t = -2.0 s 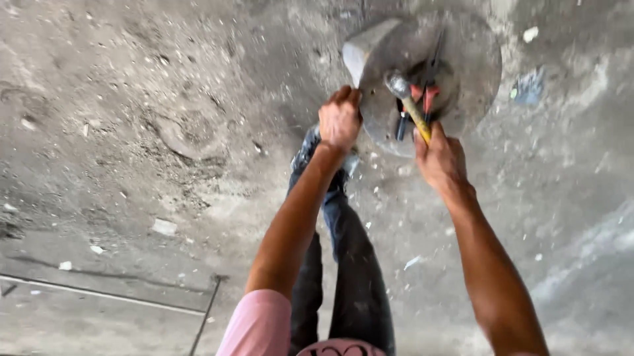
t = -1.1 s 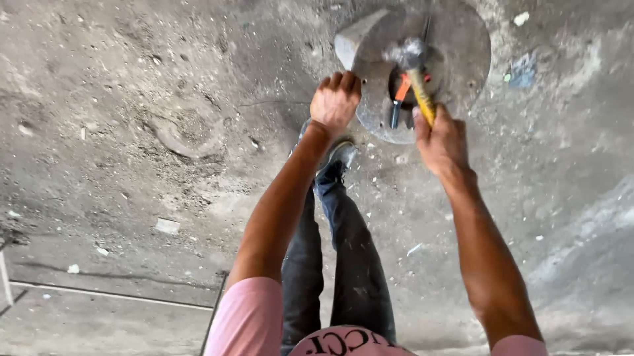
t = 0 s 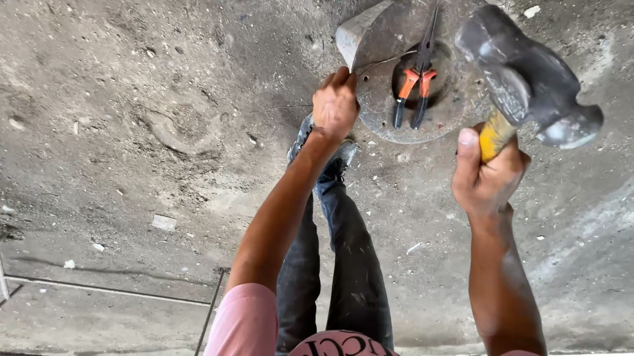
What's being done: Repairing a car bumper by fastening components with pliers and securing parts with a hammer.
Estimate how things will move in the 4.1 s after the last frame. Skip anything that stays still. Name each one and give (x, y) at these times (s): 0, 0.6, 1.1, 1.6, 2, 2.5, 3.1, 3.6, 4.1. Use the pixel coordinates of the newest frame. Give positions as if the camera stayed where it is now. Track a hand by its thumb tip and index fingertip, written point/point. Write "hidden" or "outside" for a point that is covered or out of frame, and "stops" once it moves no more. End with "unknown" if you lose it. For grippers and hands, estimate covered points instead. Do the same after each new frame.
yellow-handled ball-peen hammer: (494, 138) (417, 112) (418, 108) (457, 119) (462, 88) (454, 98) stops
orange-handled needle-nose pliers: (421, 71) (421, 71) (421, 71) (421, 71) (421, 71) (421, 97) (413, 187) (411, 216) (416, 230)
long thin metal wire: (352, 72) (354, 75) (348, 96) (340, 118) (334, 137) (340, 171) (357, 202) (373, 195) (374, 210)
left hand: (348, 91)/(352, 85) (356, 92)/(357, 85) (355, 95)/(358, 86) (339, 104)/(345, 87) (334, 139)/(335, 131) (329, 177)/(338, 178) (344, 204)/(348, 216) (373, 200)/(370, 198) (373, 216)/(369, 217)
right hand: (466, 132)/(470, 139) (416, 116)/(423, 112) (411, 131)/(423, 133) (443, 116)/(453, 115) (448, 105)/(473, 91) (404, 110)/(404, 97) (397, 201)/(388, 183) (395, 223)/(393, 208) (401, 234)/(401, 211)

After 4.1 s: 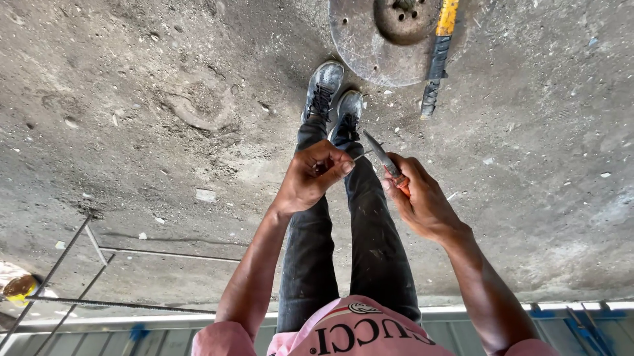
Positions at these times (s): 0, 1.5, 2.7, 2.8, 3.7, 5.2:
orange-handled needle-nose pliers: (397, 176) (383, 156) (249, 229) (188, 235) outside hidden
long thin metal wire: (352, 161) (343, 152) (194, 231) (137, 229) outside hidden
left hand: (350, 167)/(348, 168) (342, 155)/(340, 155) (190, 234)/(195, 226) (136, 238)/(144, 228) outside unknown
right hand: (385, 183)/(386, 159) (385, 167)/(384, 141) (254, 242)/(253, 211) (199, 247)/(197, 213) outside unknown

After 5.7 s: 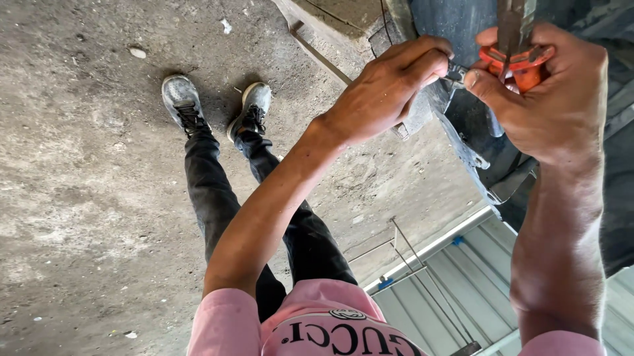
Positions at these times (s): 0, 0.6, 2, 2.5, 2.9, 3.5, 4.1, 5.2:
orange-handled needle-nose pliers: (513, 54) (505, 49) (502, 48) (506, 47) (502, 44) (502, 52) (412, 199) (332, 230)
long thin metal wire: hidden hidden hidden hidden hidden hidden (337, 156) (259, 185)
left hand: (418, 79)/(443, 66) (431, 77)/(433, 71) (439, 72)/(428, 63) (440, 70)/(427, 61) (441, 68)/(428, 64) (438, 73)/(431, 68) (364, 150)/(363, 149) (312, 188)/(304, 188)
right hand: (475, 76)/(490, 49) (458, 72)/(475, 41) (457, 71)/(474, 37) (461, 74)/(476, 39) (459, 71)/(473, 35) (458, 78)/(473, 43) (399, 209)/(399, 187) (321, 234)/(333, 202)

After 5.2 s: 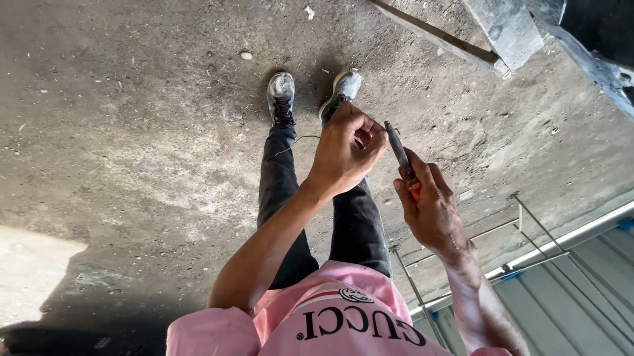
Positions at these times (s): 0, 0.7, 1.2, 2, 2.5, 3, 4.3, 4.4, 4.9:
orange-handled needle-nose pliers: (408, 176) (405, 177) (391, 160) hidden hidden (424, 198) (381, 188) (375, 185) (364, 186)
long thin metal wire: (337, 138) (334, 149) (340, 148) (330, 127) (316, 129) (337, 139) (348, 150) (349, 152) (351, 154)
left hand: (385, 137)/(377, 138) (381, 143)/(383, 139) (367, 140)/(368, 140) (334, 133)/(342, 125) (320, 133)/(323, 126) (342, 148)/(345, 135) (353, 152)/(355, 147) (355, 152)/(356, 147) (361, 155)/(362, 151)
right hand: (397, 181)/(407, 149) (392, 176)/(396, 152) (393, 169)/(395, 141) (443, 235)/(443, 219) (431, 236)/(429, 219) (409, 210)/(412, 192) (374, 204)/(367, 175) (369, 203)/(365, 170) (363, 207)/(356, 174)

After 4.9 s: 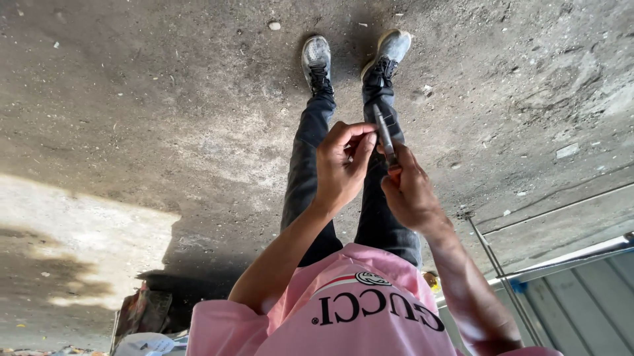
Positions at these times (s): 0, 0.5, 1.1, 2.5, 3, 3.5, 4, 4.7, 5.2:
orange-handled needle-nose pliers: (392, 164) (386, 161) (385, 163) (384, 151) (436, 180) (472, 191) (574, 217) outside outside
long thin metal wire: (363, 134) (350, 153) (351, 156) (350, 163) (374, 152) (408, 185) (523, 217) outside hidden
small U-shaped wire staple: hidden hidden hidden hidden hidden (457, 146) (578, 176) outside outside
left hand: (374, 134)/(375, 130) (365, 151)/(364, 147) (368, 153)/(366, 148) (378, 140)/(377, 136) (394, 145)/(403, 144) (444, 157)/(452, 158) (577, 185)/(574, 185) outside outside
right hand: (391, 189)/(383, 151) (390, 181)/(398, 134) (386, 180)/(396, 137) (372, 156)/(375, 149) (420, 189)/(415, 162) (455, 192)/(464, 165) (565, 218)/(570, 195) outside outside

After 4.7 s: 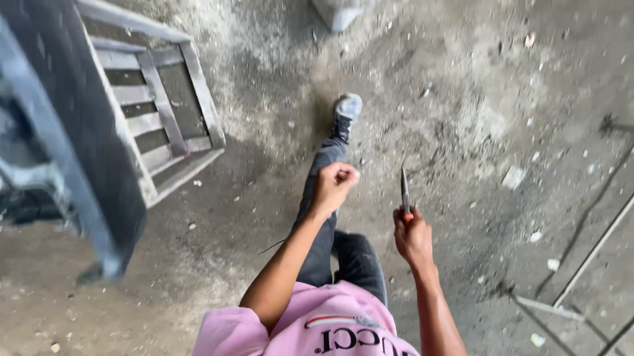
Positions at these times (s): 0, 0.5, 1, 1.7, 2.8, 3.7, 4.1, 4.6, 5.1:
orange-handled needle-nose pliers: (406, 211) (447, 109) (444, 107) (333, 281) (112, 240) (87, 231) (88, 230) (90, 228) (94, 225)
small U-shaped wire staple: (403, 164) (432, 70) (426, 66) (290, 274) (97, 219) (80, 208) (81, 208) (82, 207) (85, 203)
left hand: (356, 177)/(355, 174) outside (416, 53)/(429, 50) (268, 290)/(275, 287) (9, 235)/outside (12, 223)/(8, 218) (16, 227)/(4, 219) stops
right hand: (396, 214)/(402, 212) (434, 109)/(437, 114) (431, 118)/(427, 113) (328, 297)/(323, 278) (101, 229)/(109, 229) (81, 222)/(88, 218) (82, 220)/(87, 217) (83, 217)/(89, 214) (88, 216)/(92, 213)

